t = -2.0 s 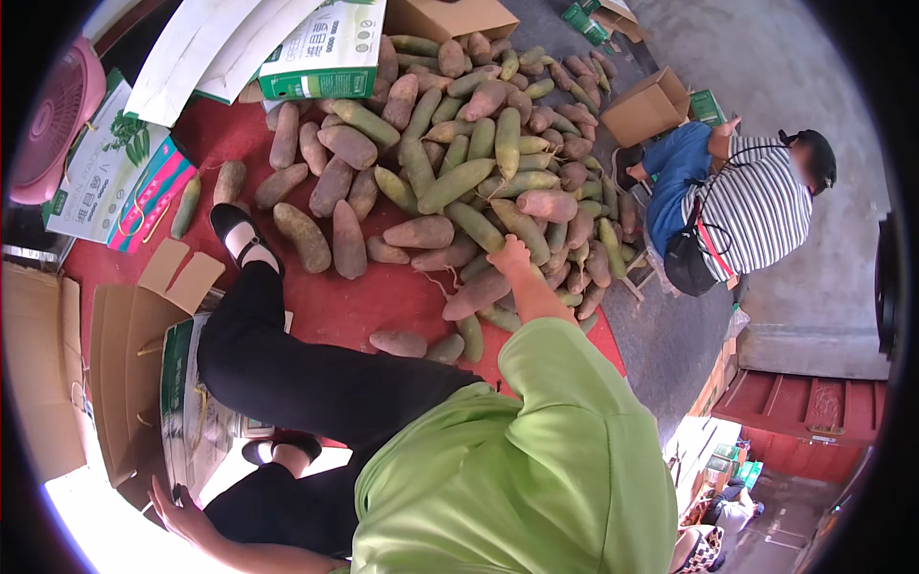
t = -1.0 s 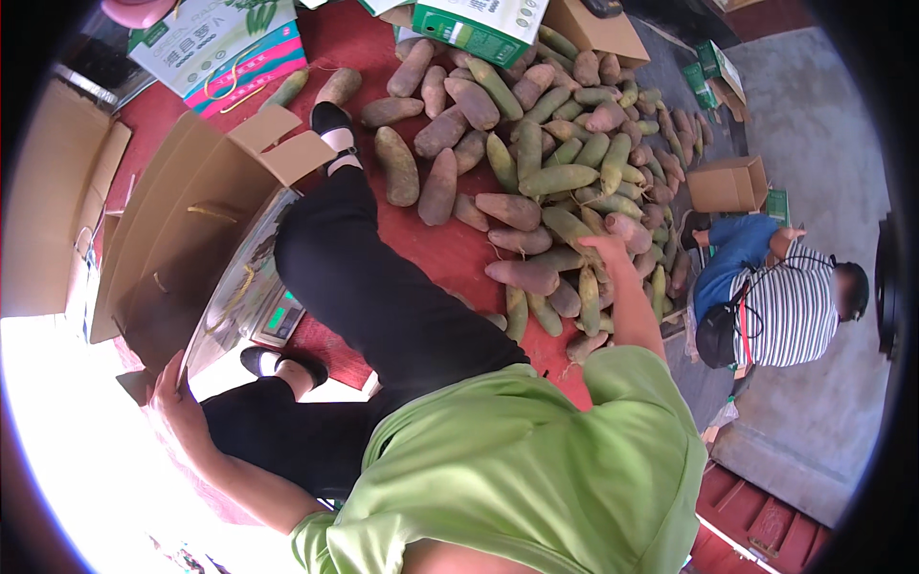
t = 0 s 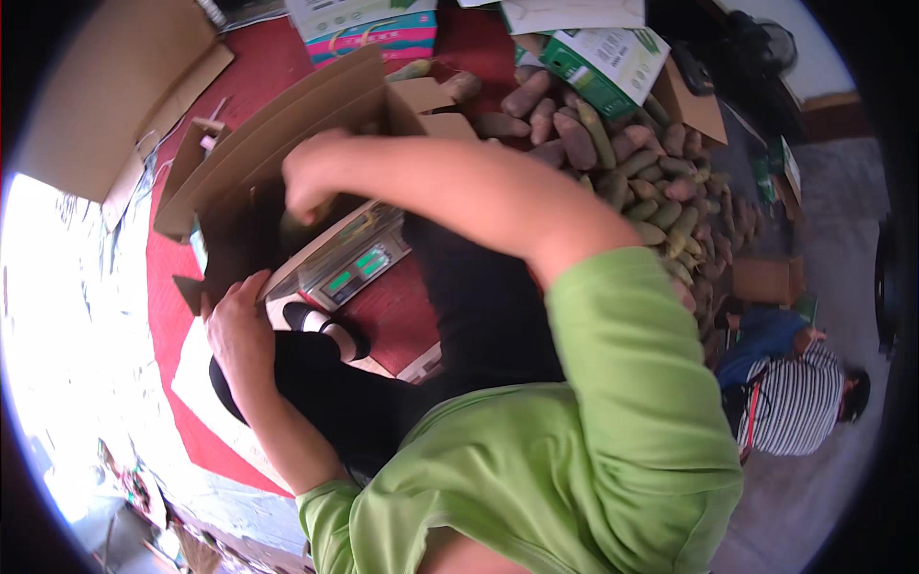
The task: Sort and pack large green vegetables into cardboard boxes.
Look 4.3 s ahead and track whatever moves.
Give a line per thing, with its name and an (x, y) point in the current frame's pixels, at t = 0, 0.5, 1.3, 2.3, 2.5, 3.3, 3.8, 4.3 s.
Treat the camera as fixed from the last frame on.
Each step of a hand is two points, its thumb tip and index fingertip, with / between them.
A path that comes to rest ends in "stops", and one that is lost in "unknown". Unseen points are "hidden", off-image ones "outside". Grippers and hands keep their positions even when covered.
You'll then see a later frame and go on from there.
open green-and-white cardboard gift box: (287, 187) (320, 151) (309, 168) (309, 170) (318, 175) (295, 187) (307, 182) (315, 186)
green radish with a long root: (659, 295) (659, 295) (651, 297) (610, 291) (613, 294) (342, 163) hidden hidden
left hand: (250, 299)/(262, 271) (254, 291)/(260, 266) (243, 280)/(243, 264) (249, 300)/(256, 274) (255, 302)/(264, 276) (264, 303)/(277, 274) (259, 298)/(271, 266) (253, 294)/(260, 269)
right hand: (314, 221)/(314, 193) (267, 204)/(258, 196) (650, 313)/(662, 309) (602, 313)/(621, 300) (610, 309)/(613, 301) (406, 166)/(367, 128) (351, 168)/(328, 142) (585, 243)/(588, 235)

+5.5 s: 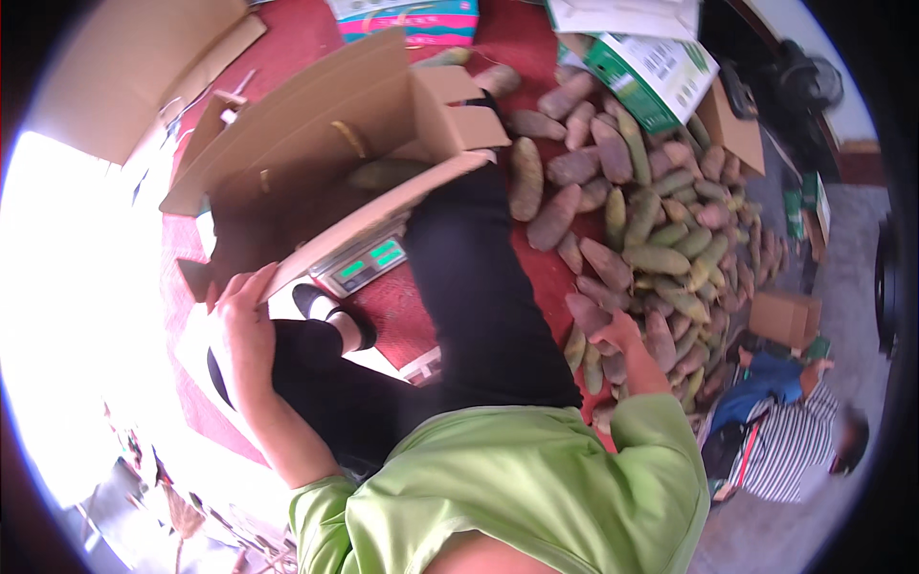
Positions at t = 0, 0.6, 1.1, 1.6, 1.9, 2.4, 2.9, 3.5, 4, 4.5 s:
open green-and-white cardboard gift box: (330, 169) (307, 182) (286, 183) (321, 175) (327, 173) (328, 176) (325, 173) (308, 180) (312, 192) (335, 175)
large reddish radish: (590, 319) (541, 108) (312, 202) (343, 190) stops
tapered reddish radish: (606, 264) (606, 264) (606, 264) (606, 264) (599, 258) (612, 273) (595, 280) (595, 133) (271, 232) (271, 232)
right hand: (596, 342)/(616, 315) (587, 165)/(580, 83) (340, 212)/(331, 177) (508, 110)/(504, 82) (590, 234)/(591, 223) (582, 256)/(585, 244) (587, 270)/(586, 249) (621, 148)/(640, 109) (323, 151)/(319, 112) (582, 221)/(586, 215)

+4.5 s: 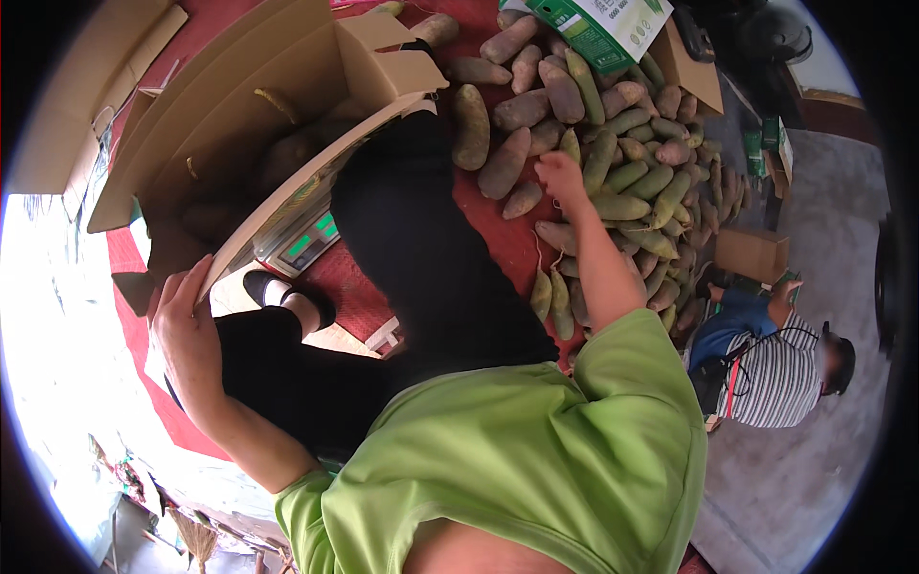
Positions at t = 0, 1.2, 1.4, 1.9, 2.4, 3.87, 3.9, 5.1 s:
open green-and-white cardboard gift box: (258, 151) (253, 153) (249, 157) (236, 157) (251, 143) (241, 149) (243, 145) (233, 161)
short brownish radish: (523, 199) (516, 212) (523, 186) outside (337, 108) stops
reddish radish with a thin root: (557, 237) (557, 237) (557, 237) (557, 237) hidden (569, 242) (570, 241) (256, 187)
left hand: (199, 294)/(203, 259) (200, 311)/(204, 268) (202, 307)/(204, 266) (203, 302)/(204, 268) (192, 292)/(195, 264) (184, 309)/(188, 270) (185, 310)/(189, 267) (202, 300)/(206, 266)
right hand: (535, 165)/(538, 159) (509, 217)/(525, 191) (518, 196)/(533, 166) (416, 36)/outside (488, 135)/(498, 112) (532, 237)/(532, 233) (534, 238)/(533, 235) (314, 64)/(309, 26)

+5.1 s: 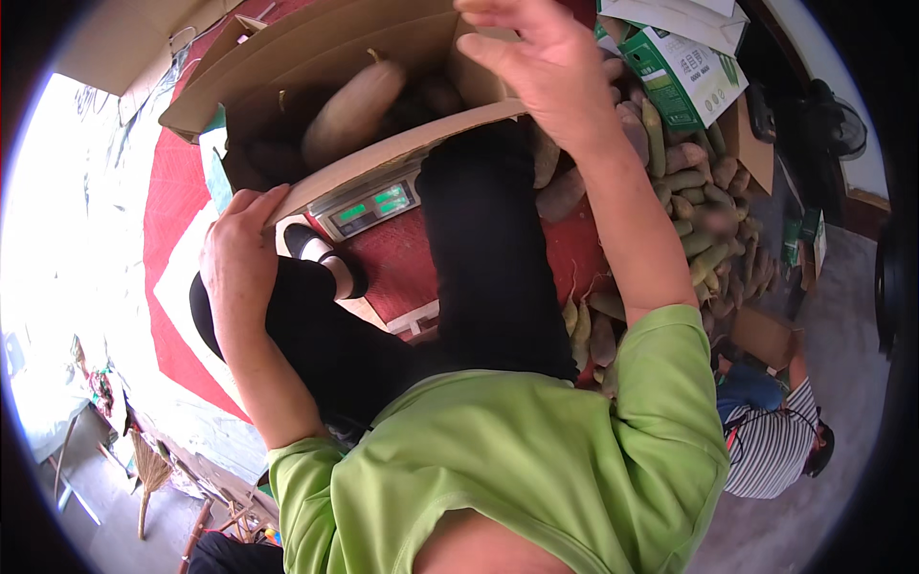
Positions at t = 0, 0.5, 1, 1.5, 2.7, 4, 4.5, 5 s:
open green-and-white cardboard gift box: (345, 100) (338, 104) (324, 107) (363, 104) (337, 128) (336, 135) (344, 131) (355, 121)
slender green radish: (582, 334) (582, 334) (579, 336) (582, 324) (599, 207) (361, 102) stops
left hand: (266, 219)/(282, 188) (259, 213)/(274, 185) (249, 216)/(261, 190) (258, 223)/(275, 185) (274, 208)/(280, 180) (291, 188)/(274, 156) stops
right hand: (470, 42)/(473, 7) (582, 249)/(585, 245) (557, 310)/(569, 299) (551, 309)/(557, 308) (647, 204)/(638, 200) (591, 183)/(587, 175) (554, 257)/(552, 250) (527, 279)/(528, 270)

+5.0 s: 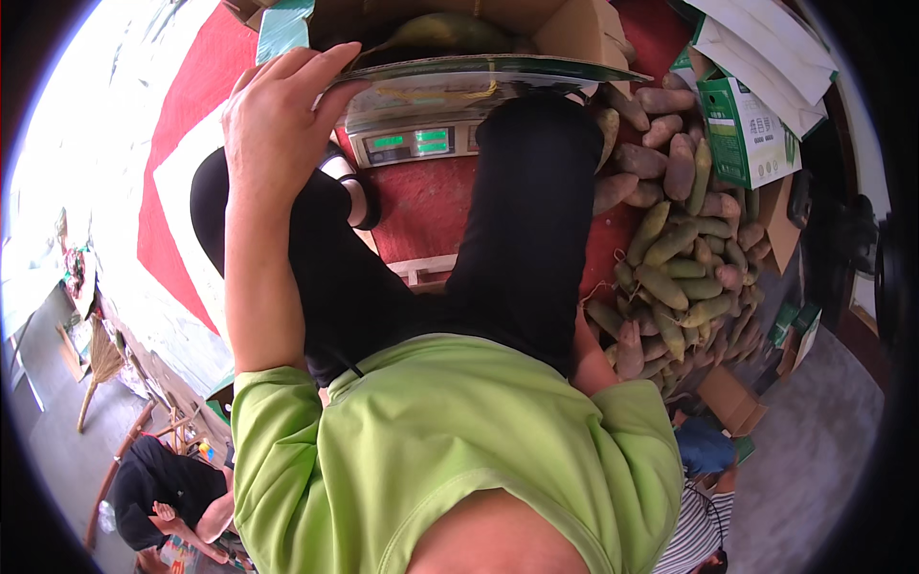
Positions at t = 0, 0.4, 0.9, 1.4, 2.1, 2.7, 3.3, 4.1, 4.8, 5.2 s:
open green-and-white cardboard gift box: (445, 43) (435, 42) (435, 10) outside (114, 186) (217, 316) (225, 328) hidden hidden hidden
green-and-white radish gift box: (761, 43) (761, 43) (761, 43) (761, 43) (761, 43) (761, 43) (761, 43) (761, 43) (763, 4) (774, 2)
left hand: (356, 87)/(351, 50) (328, 92)/(335, 54) (349, 87)/(346, 79) (349, 78)/(351, 77) (178, 194)/(176, 195) (196, 384)/(197, 384) (193, 305)/(187, 296) (488, 130)/(496, 118) (441, 137)/(449, 125) (447, 138)/(456, 127)
right hand: (533, 264)/(536, 256) (531, 269)/(535, 262) (662, 50)/(669, 31) outside outside (201, 264)/(198, 254) (261, 59)/(267, 51) (681, 32)/(691, 48) (820, 60)/(831, 90) (807, 53)/(825, 79)

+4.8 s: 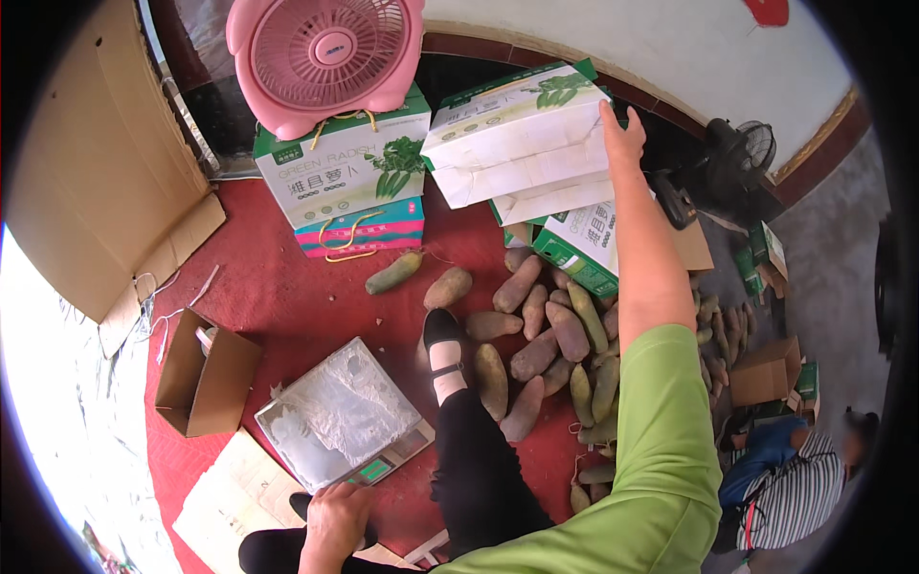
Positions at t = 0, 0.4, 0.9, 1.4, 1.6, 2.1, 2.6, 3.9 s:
green-and-white radish gift box: (517, 136) (518, 137) (544, 167) (510, 195) (502, 201) (500, 250) (369, 363) (304, 437)
left hand: (371, 507)/(371, 496) (375, 504)/(376, 493) (378, 506)/(374, 499) (379, 508)/(379, 494) (380, 508)/(378, 498) (369, 507)/(365, 500) (303, 497)/(257, 473) (277, 513)/(274, 505)
right hand: (596, 105)/(624, 110) (583, 122)/(612, 117) (578, 235)/(585, 222) (580, 216)/(582, 218) (574, 233)/(576, 233) (597, 260)/(596, 255) (558, 287)/(543, 272) (545, 462)/(546, 457)

